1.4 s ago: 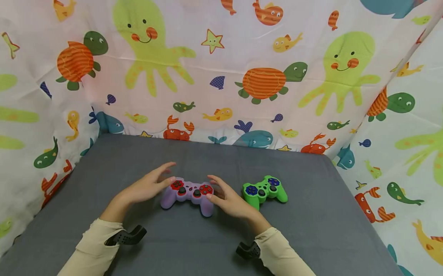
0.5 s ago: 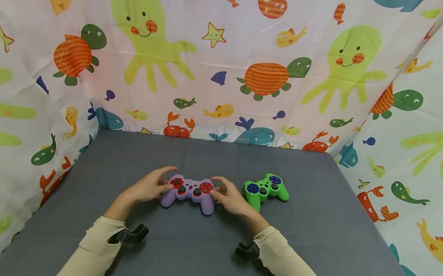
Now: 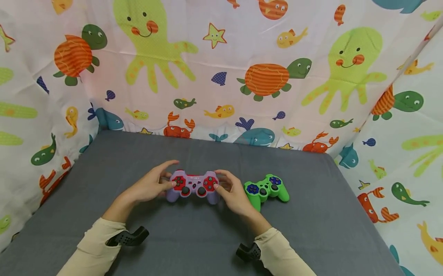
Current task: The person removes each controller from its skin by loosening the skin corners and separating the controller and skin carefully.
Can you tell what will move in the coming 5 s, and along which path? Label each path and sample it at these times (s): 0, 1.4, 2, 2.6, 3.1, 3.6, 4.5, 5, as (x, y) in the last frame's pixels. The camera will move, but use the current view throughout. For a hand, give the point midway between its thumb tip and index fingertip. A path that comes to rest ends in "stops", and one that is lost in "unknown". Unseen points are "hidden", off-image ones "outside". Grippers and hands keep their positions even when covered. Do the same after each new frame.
red game controller: (194, 185) (196, 196) (195, 196) (195, 198) (194, 199) (195, 196) (195, 193) (194, 190)
purple silicone controller skin: (194, 186) (196, 201) (195, 202) (195, 204) (193, 204) (195, 201) (195, 197) (194, 193)
left hand: (181, 172) (190, 190) (189, 187) (185, 191) (184, 191) (182, 185) (177, 187) (180, 182)
right hand: (215, 178) (209, 194) (210, 193) (210, 195) (209, 196) (210, 195) (215, 188) (213, 186)

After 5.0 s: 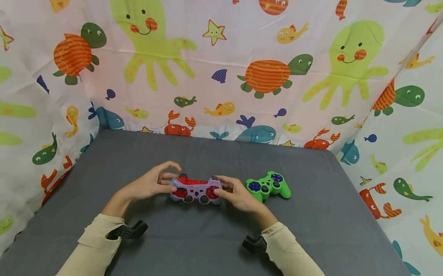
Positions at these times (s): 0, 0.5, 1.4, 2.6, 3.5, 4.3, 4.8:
red game controller: (196, 189) (196, 195) (196, 199) (196, 202) (197, 188) (198, 183) (196, 180)
purple silicone controller skin: (196, 191) (196, 200) (195, 206) (195, 208) (197, 192) (198, 186) (196, 180)
left hand: (181, 181) (186, 191) (187, 194) (187, 194) (186, 182) (185, 177) (182, 173)
right hand: (214, 184) (211, 188) (211, 199) (216, 206) (219, 185) (223, 183) (217, 178)

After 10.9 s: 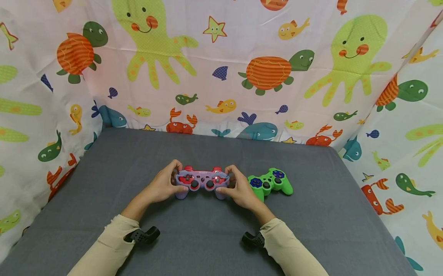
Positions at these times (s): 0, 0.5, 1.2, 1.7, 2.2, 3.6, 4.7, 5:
left hand: (187, 180) (187, 179) (188, 179) (188, 181) (188, 180) (187, 179) (195, 172) (197, 174)

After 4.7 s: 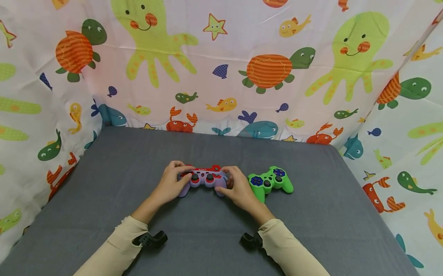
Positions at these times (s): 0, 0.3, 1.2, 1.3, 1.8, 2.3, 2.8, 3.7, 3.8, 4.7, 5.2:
left hand: (196, 171) (197, 173) (198, 174) (198, 174) (200, 174) (196, 179) (195, 178) (190, 178) stops

